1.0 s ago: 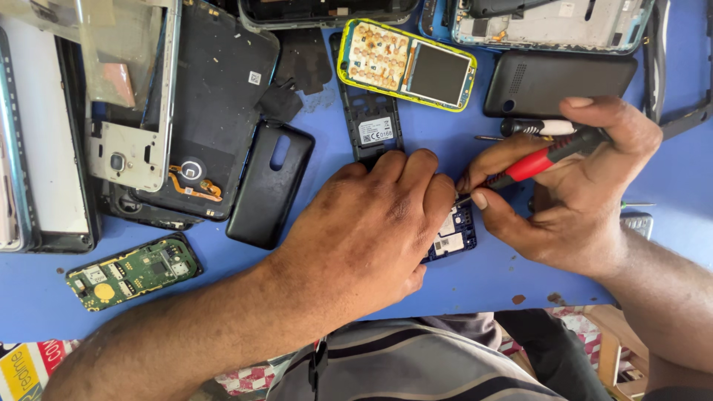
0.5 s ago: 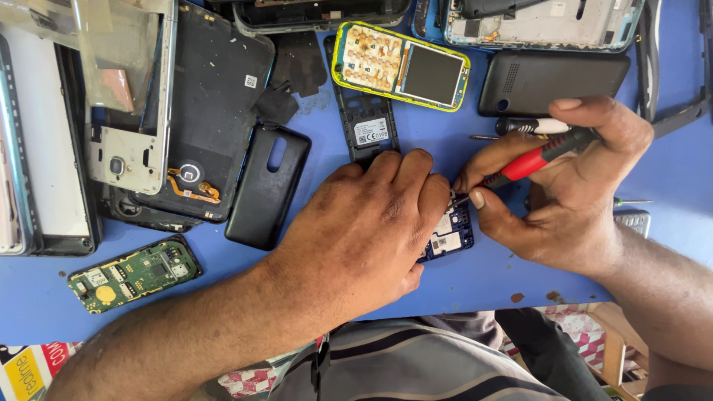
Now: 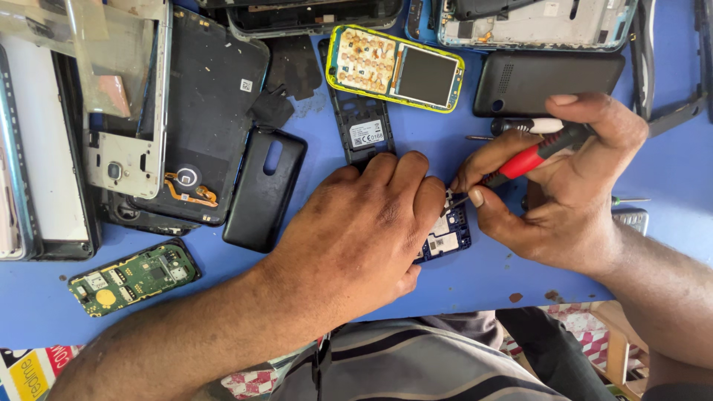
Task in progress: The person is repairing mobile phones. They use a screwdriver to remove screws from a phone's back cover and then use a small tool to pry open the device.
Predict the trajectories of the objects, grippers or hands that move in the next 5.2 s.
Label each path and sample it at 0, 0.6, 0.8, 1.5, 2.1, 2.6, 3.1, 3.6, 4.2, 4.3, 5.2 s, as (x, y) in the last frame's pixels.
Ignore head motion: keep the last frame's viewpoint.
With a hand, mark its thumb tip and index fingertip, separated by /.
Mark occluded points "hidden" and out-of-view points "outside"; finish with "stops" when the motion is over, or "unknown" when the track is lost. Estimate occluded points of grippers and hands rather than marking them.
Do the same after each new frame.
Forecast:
red and black screwdriver: (524, 162) (526, 159) (526, 158) (548, 165) (523, 170) (525, 173) (521, 194) (516, 202) (523, 191) (525, 189) (531, 182)
right hand: (476, 183)/(542, 118) (481, 182)/(541, 108) (482, 183)/(538, 104) (489, 184)/(578, 97) (472, 187)/(495, 141) (475, 185)/(515, 133) (486, 186)/(534, 176) (482, 206)/(477, 191) (483, 191)/(518, 162) (485, 194)/(505, 173) (484, 188)/(482, 185)

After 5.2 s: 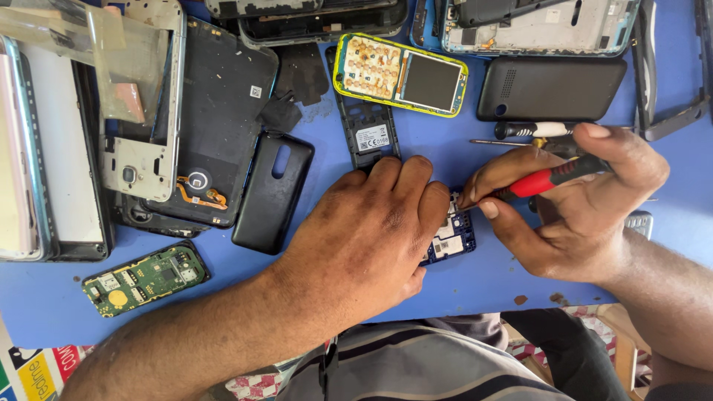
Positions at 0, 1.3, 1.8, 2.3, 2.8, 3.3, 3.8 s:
red and black screwdriver: (534, 184) (529, 194) (526, 187) (582, 193) (614, 189) (698, 176) outside
small grey metal phone piece: hidden (446, 220) (442, 225) (456, 231) (474, 206) (491, 184) (491, 184)
left hand: (403, 256)/(412, 216) (406, 261)/(413, 215) (406, 260)/(414, 213) (427, 274)/(409, 207) (437, 227)/(441, 214) (421, 196)/(438, 178) (433, 219)/(454, 207)
right hand: (486, 190)/(485, 188) (484, 191)/(513, 163) (476, 198)/(482, 189) (506, 201)/(648, 127) (527, 191)/(712, 126) (603, 164)/outside (651, 143)/outside

